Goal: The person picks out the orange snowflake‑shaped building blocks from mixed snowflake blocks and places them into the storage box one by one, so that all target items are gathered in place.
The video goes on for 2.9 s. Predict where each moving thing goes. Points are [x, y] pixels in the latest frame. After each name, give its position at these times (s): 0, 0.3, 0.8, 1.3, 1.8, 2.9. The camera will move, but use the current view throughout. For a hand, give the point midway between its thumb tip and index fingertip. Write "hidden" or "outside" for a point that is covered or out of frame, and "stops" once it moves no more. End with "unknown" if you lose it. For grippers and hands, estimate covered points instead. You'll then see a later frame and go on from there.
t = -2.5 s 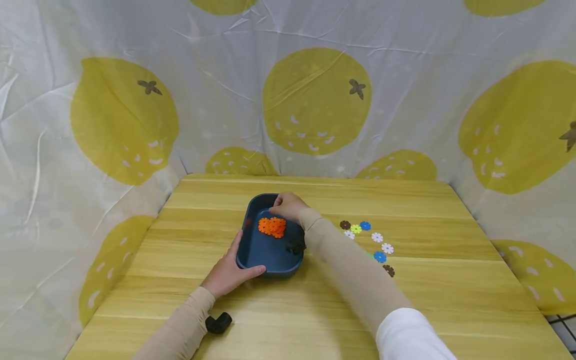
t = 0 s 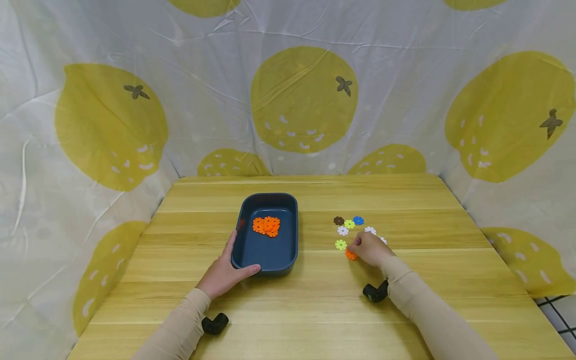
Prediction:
orange snowflake block: [351, 255] [349, 244] [325, 212] [291, 200] [264, 206] hidden
right hand: [346, 250] [344, 240] [320, 210] [285, 198] [259, 203] [258, 217]

